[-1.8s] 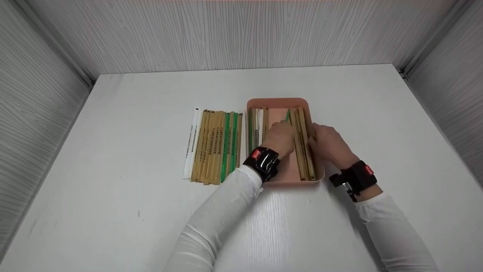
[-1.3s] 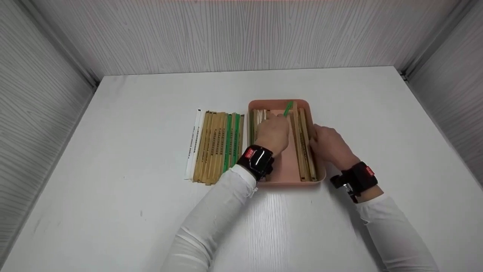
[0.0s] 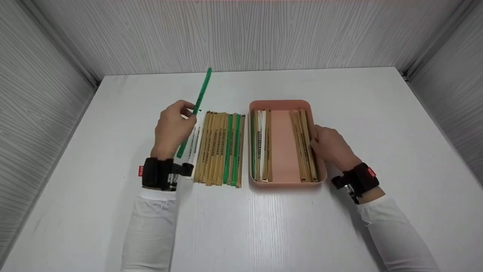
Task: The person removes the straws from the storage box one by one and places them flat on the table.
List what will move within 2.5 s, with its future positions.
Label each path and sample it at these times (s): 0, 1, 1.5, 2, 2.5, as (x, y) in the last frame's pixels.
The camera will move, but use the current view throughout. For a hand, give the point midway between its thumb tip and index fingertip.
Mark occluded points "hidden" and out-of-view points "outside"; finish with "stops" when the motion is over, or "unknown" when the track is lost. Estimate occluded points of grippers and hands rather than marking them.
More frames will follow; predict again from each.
green paper-wrapped straw: (195, 111) (187, 137) (188, 140) stops
left hand: (192, 109) (184, 133) (183, 134) (184, 135) (191, 117)

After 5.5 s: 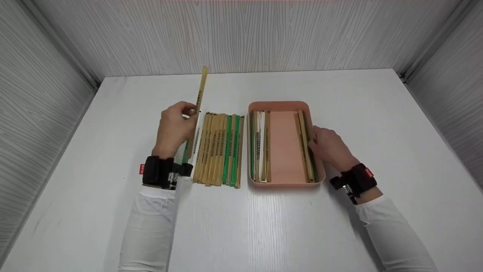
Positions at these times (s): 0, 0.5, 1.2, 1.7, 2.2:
brown paper-wrapped straw: (197, 111) (181, 133) (184, 140) (185, 140) hidden
left hand: (194, 108) (177, 131) (181, 134) (181, 134) (197, 115)

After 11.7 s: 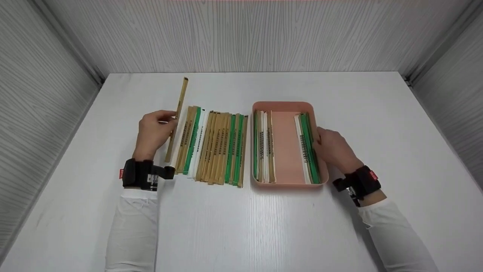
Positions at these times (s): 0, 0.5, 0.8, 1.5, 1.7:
brown paper-wrapped straw: (177, 119) (175, 135) (177, 138) stops
left hand: (175, 113) (171, 127) (173, 130) (176, 130) (181, 119)

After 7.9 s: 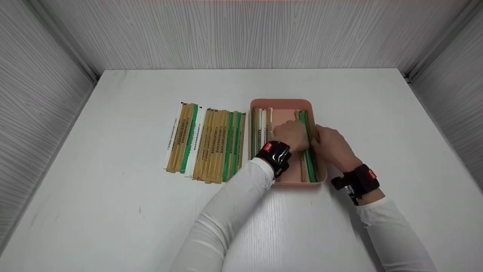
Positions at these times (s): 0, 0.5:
brown paper-wrapped straw: (301, 147) (286, 146)
left hand: (299, 138) (290, 133)

